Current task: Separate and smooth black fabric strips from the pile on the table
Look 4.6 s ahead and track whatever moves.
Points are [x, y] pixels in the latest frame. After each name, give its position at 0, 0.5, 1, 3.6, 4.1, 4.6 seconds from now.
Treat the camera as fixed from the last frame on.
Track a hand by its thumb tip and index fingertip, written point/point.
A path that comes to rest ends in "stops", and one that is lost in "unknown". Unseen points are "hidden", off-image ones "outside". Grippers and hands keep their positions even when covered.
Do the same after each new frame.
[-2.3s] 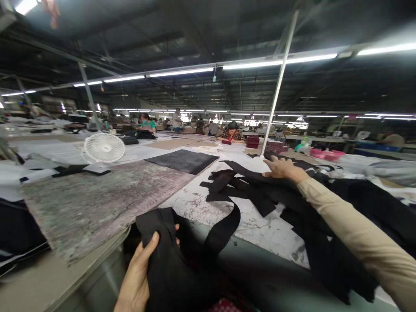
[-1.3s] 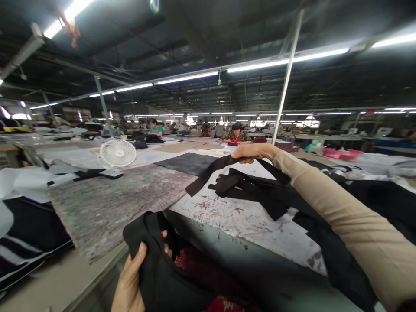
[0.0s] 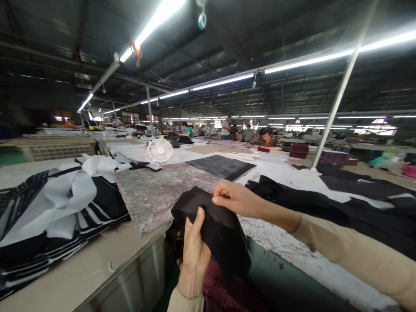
bundle of black fabric strips: [218, 230] [214, 228] [235, 243] [231, 227] [230, 236] [229, 238]
black fabric strip: hidden [199, 159] [237, 172] hidden hidden hidden
left hand: [203, 207]/[197, 196] [211, 209]/[212, 200] [223, 213]/[239, 213] [211, 212]/[223, 205] [218, 213]/[218, 208] unknown
right hand: [213, 199]/[218, 200] [211, 142]/[205, 142] [240, 138]/[242, 130] [227, 204]/[214, 184] [231, 226]/[217, 194] [244, 227]/[227, 202]

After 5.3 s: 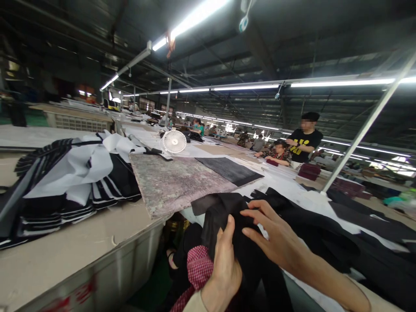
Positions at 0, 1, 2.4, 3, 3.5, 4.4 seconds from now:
bundle of black fabric strips: [237, 236] [229, 216] [236, 224] [230, 220] [226, 217] [239, 219]
left hand: [229, 215]/[231, 213] [216, 210]/[229, 199] [219, 214]/[226, 201] [223, 215]/[223, 209] [225, 214]/[221, 210] [231, 219]/[225, 210]
right hand: [248, 226]/[243, 216] [239, 231]/[232, 201] [246, 201]/[230, 197] [241, 212]/[227, 206] [230, 234]/[225, 211] [237, 198]/[229, 199]

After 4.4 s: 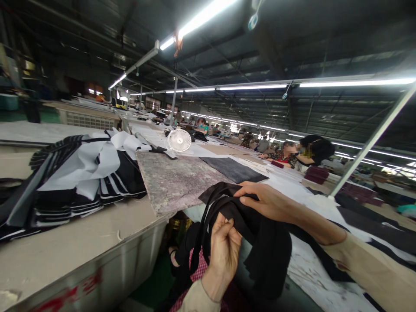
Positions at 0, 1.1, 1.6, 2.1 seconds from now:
bundle of black fabric strips: [244, 221] [237, 246] [249, 242] [347, 245]
left hand: [236, 220]/[230, 211] [228, 213]/[233, 212] [267, 260]/[256, 233] unknown
right hand: [242, 199]/[234, 200] [250, 254]/[231, 237] [261, 224]/[252, 221] [324, 186]/[315, 172]

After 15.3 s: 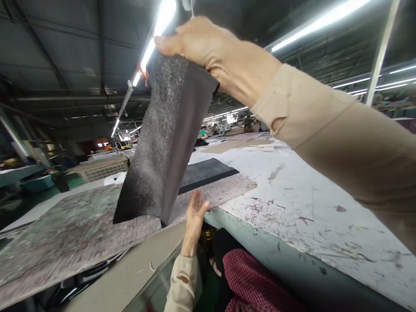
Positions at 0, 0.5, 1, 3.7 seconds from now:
dark grey speckled fabric stack: hidden hidden [251, 233] [231, 199]

